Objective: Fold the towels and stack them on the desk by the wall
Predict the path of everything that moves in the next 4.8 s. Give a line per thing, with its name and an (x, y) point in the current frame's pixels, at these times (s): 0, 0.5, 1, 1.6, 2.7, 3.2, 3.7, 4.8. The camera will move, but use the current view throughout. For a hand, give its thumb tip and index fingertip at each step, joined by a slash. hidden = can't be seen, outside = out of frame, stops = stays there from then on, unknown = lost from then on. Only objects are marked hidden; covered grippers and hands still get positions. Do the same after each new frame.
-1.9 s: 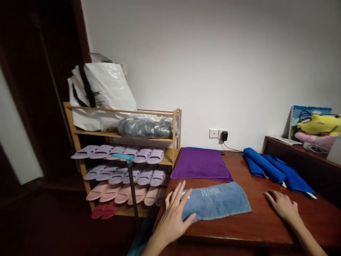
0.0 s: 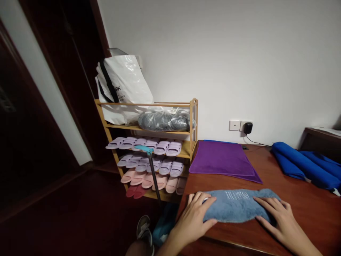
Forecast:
light blue-grey towel: (237, 206) (256, 229) (242, 215) (237, 207) (254, 221) (240, 220) (253, 223) (265, 223)
left hand: (215, 223)/(218, 201) (197, 211)/(215, 206) (213, 167)/(223, 154) (221, 218)/(227, 214) (270, 233)/(261, 220) (199, 219)/(209, 220) (233, 236)/(237, 222) (217, 229)/(228, 213)
right hand: (258, 218)/(252, 199) (231, 248)/(219, 210) (239, 196)/(236, 182) (232, 208)/(231, 203) (269, 204)/(263, 191) (259, 220)/(254, 200) (286, 230)/(278, 207) unknown

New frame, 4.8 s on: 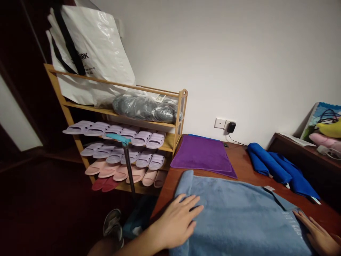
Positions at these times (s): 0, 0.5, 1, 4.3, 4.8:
light blue-grey towel: (237, 217) (229, 216) (227, 218) hidden (234, 205)
left hand: (193, 226)/(206, 209) (151, 205)/(163, 199) (167, 180)/(164, 179) unknown

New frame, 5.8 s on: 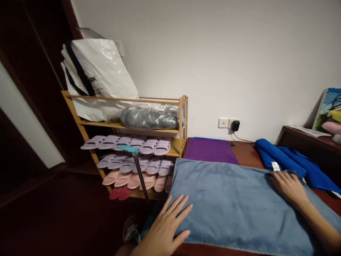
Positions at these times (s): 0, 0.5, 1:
left hand: (185, 234)/(194, 207) (210, 235)/(217, 210) (209, 211)/(213, 193)
right hand: (271, 180)/(272, 175) (260, 224)/(252, 202) (317, 207)/(315, 198)

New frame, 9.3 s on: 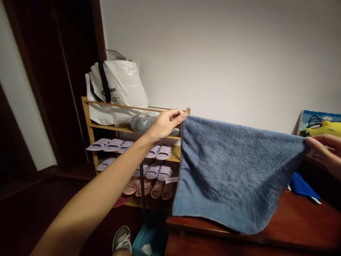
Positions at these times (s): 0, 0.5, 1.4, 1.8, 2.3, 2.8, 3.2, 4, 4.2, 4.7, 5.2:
light blue-grey towel: (234, 171) (227, 186) (209, 188) (208, 191) (215, 204) stops
left hand: (191, 115)/(185, 122) (178, 134)/(175, 142) (191, 152)/(190, 151) (198, 200)/(205, 185) (194, 217)/(202, 198) (193, 218)/(200, 201) (201, 176)/(200, 167) (204, 185)/(201, 175) (206, 190)/(204, 178) (206, 190)/(203, 178) unknown
right hand: (310, 144)/(307, 143) (284, 161)/(285, 160) (230, 160)/(233, 162) (225, 200)/(222, 185) (227, 215)/(222, 197) (228, 217)/(223, 198) (219, 180)/(221, 170) unknown

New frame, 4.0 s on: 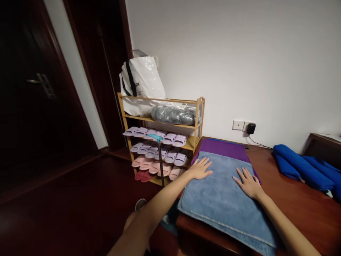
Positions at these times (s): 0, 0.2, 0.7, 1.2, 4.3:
light blue-grey towel: (225, 194) (225, 194) (225, 194) (225, 194) (229, 172)

